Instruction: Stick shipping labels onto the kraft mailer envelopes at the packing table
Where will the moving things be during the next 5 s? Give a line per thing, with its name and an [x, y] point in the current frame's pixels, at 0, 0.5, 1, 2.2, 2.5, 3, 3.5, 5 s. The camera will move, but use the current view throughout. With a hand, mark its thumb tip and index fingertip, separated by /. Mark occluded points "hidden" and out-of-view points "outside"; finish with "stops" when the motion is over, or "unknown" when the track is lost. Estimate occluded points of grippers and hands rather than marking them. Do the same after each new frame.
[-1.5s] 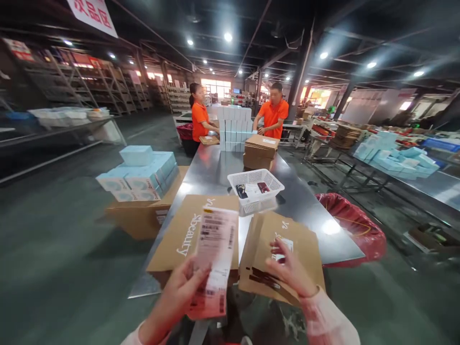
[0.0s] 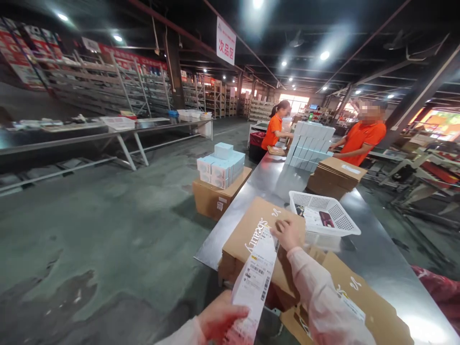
strip of shipping labels: [252, 287] [245, 247] hidden [256, 282] [241, 296] [261, 287] [284, 277] [232, 277]
kraft mailer with Sbeauty logo: [262, 240] [262, 240] [362, 299] [358, 313] [358, 313] [358, 313] hidden hidden
kraft mailer with Sbeauty logo: hidden hidden [260, 241] [260, 241] [260, 241] [276, 247] [376, 320] [360, 310]
left hand: [251, 314]/[256, 311] [248, 228]/[248, 233] unknown
right hand: [272, 226]/[278, 221] [281, 276]/[279, 264] [410, 335]/[411, 326] [269, 233]/[270, 236] [257, 241]/[263, 224] [287, 265]/[300, 262] [334, 323]/[342, 292] [243, 290]/[240, 265]

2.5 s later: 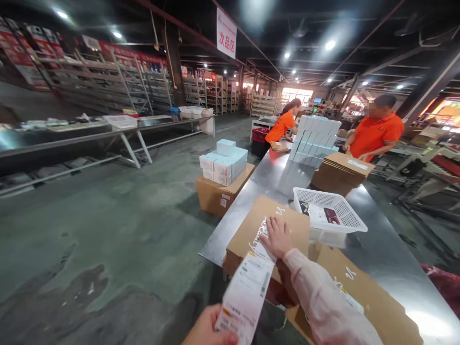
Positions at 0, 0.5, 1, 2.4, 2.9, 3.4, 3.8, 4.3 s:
strip of shipping labels: [246, 295] [267, 287] [291, 278] [237, 276] [260, 248] [308, 316] [276, 303] [258, 296]
kraft mailer with Sbeauty logo: [264, 238] [281, 246] [390, 325] [374, 316] [374, 316] hidden hidden hidden
kraft mailer with white text: hidden hidden [278, 250] [278, 250] [338, 293] [387, 328] stops
right hand: [261, 239]/[267, 222] [292, 264]/[305, 260] [343, 325]/[351, 293] [248, 289]/[245, 263] unknown

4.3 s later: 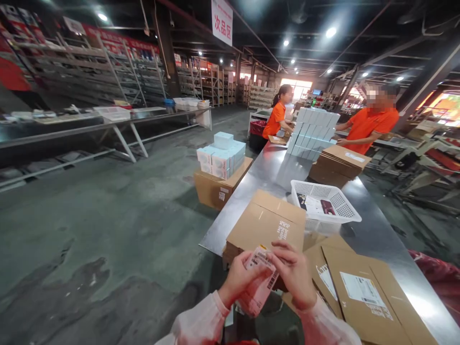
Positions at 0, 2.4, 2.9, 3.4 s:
strip of shipping labels: [257, 280] hidden [311, 304] [321, 290]
kraft mailer with white text: [269, 227] [375, 288] [356, 297] [355, 280]
stack of kraft mailers: [362, 303] [368, 283] [353, 308] [350, 288]
right hand: [268, 249]/[265, 250] [424, 309]/[380, 295] [398, 313]/[373, 313] [394, 316]/[383, 317]

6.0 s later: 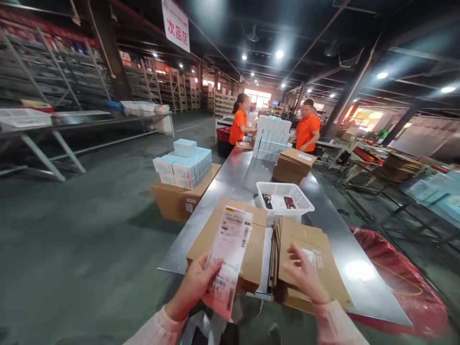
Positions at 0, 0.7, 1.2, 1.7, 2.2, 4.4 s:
strip of shipping labels: [229, 259] [218, 279] [205, 285] [212, 245] [230, 252] [227, 241]
kraft mailer with white text: [230, 240] [230, 240] [230, 240] [241, 236] [303, 254] hidden
kraft mailer with white text: hidden hidden hidden hidden [230, 239] [303, 252]
left hand: [226, 258]/[230, 255] [220, 255]/[211, 272] [193, 316]/[207, 314] [210, 228]/[210, 226] [226, 255]/[227, 253] [227, 248]/[230, 243]
right hand: [273, 268]/[272, 246] [222, 254]/[224, 256] [224, 226]/[233, 211] [250, 245]/[261, 237] [302, 259]/[311, 252] [310, 255]/[319, 250]

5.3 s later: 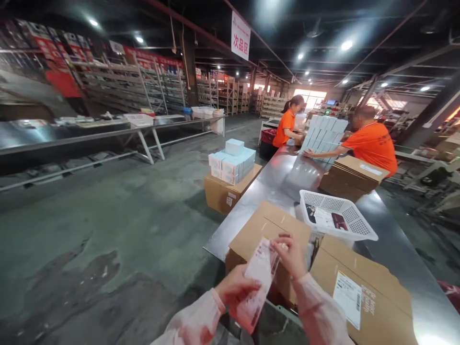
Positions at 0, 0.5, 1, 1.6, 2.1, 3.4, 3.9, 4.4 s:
strip of shipping labels: [257, 284] [235, 281] [252, 246] [286, 309] [257, 306] [274, 262] [247, 253] [294, 275]
kraft mailer with white text: [267, 240] [267, 240] [308, 268] [373, 313] [373, 313] [373, 313] [373, 313] hidden
kraft mailer with white text: hidden hidden hidden [278, 245] [278, 245] [278, 245] [279, 252] [382, 319]
left hand: [262, 284]/[263, 278] [235, 276]/[239, 282] [259, 228]/[258, 227] [288, 293]/[286, 294] [264, 270]/[252, 284] [275, 246]/[279, 250] [253, 234]/[251, 235] [293, 294]/[293, 271]
right hand: [271, 241]/[272, 244] [249, 264]/[250, 243] unknown

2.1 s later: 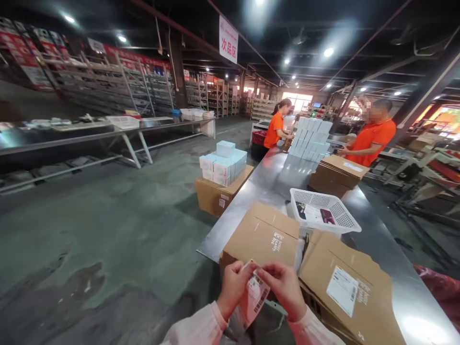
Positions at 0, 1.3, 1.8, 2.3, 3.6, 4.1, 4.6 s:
strip of shipping labels: [250, 297] [265, 255] [241, 250] [284, 265] hidden hidden [277, 269]
kraft mailer with white text: [264, 240] [264, 240] [271, 246] [361, 296] [347, 288] [347, 288] hidden
kraft mailer with white text: hidden hidden hidden [261, 239] [261, 239] [303, 261] [360, 291]
left hand: [256, 263]/[245, 277] [266, 240]/[270, 244] [245, 231]/[244, 232] [282, 281]/[283, 261] unknown
right hand: [257, 267]/[256, 271] [317, 272]/[316, 265] [284, 265]/[291, 260] [324, 304]/[314, 285] [245, 248]/[251, 232] unknown

